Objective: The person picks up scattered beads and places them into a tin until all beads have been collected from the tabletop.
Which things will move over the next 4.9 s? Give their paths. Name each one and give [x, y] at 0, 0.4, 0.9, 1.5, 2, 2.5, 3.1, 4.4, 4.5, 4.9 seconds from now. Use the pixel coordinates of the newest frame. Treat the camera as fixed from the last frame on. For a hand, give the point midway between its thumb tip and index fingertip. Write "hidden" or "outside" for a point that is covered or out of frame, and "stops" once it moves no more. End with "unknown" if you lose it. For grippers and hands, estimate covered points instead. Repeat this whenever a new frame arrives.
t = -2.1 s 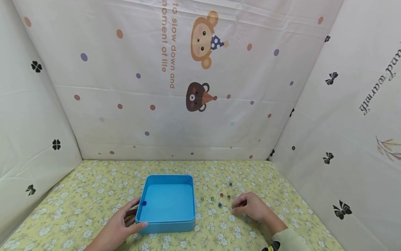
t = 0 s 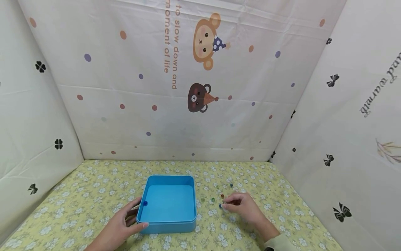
dark blue-green glass bead: [224, 203] [221, 203] [219, 202] [216, 201] [214, 197] [209, 195] [203, 193] [189, 189] [188, 189] [185, 188]
right hand: [224, 206] [221, 207] [219, 206] [216, 205] [214, 200] [209, 197] [203, 197] [188, 193] [187, 193] [183, 192]

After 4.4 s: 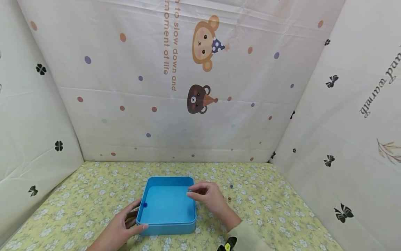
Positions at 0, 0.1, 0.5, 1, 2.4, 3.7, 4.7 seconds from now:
dark blue-green glass bead: [189, 190] [188, 190] [185, 189] [178, 189] [165, 192] [162, 196] [162, 199]
right hand: [188, 194] [187, 194] [183, 193] [176, 193] [162, 197] [160, 201] [160, 202]

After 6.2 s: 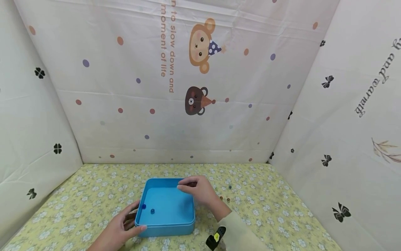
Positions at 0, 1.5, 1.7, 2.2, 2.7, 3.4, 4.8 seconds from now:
right hand: [178, 188] [226, 175] [228, 176] [230, 178] [230, 183] [231, 187] [231, 189]

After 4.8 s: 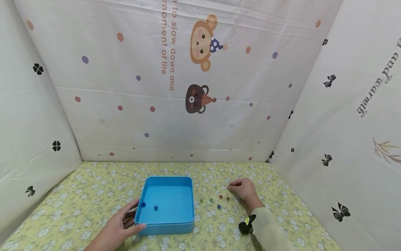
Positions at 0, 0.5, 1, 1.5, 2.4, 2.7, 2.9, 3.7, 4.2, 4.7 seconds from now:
dark blue-green glass bead: [229, 185] [230, 183] [230, 184] [229, 184] [224, 185] [223, 187] [223, 187] [221, 188] [218, 189] [215, 190]
right hand: [230, 188] [231, 187] [230, 188] [230, 188] [224, 189] [224, 190] [224, 190] [220, 191] [219, 192] [215, 193]

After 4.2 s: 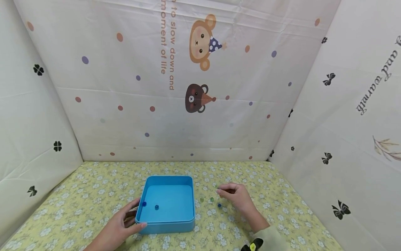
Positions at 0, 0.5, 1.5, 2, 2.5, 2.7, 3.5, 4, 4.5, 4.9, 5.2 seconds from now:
dark blue-green glass bead: [218, 188] [215, 189] [206, 191] [202, 192] [198, 192] [197, 192] [191, 192] [188, 192] [185, 190] [180, 189] [177, 188]
right hand: [219, 191] [215, 192] [205, 195] [201, 195] [197, 195] [196, 196] [191, 196] [187, 196] [183, 194] [178, 193] [175, 193]

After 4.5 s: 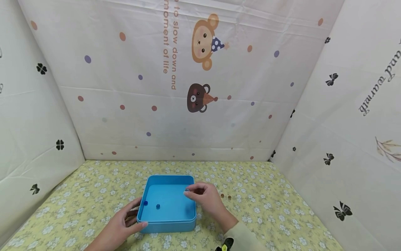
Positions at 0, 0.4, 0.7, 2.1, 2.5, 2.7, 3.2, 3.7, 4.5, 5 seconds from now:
dark blue-green glass bead: [187, 190] [182, 188] [178, 188] [166, 190] [164, 194] [164, 196] [164, 198] [164, 202] stops
right hand: [185, 194] [179, 193] [176, 192] [163, 195] [162, 200] [161, 201] [161, 203] [163, 203] [171, 192] [191, 188]

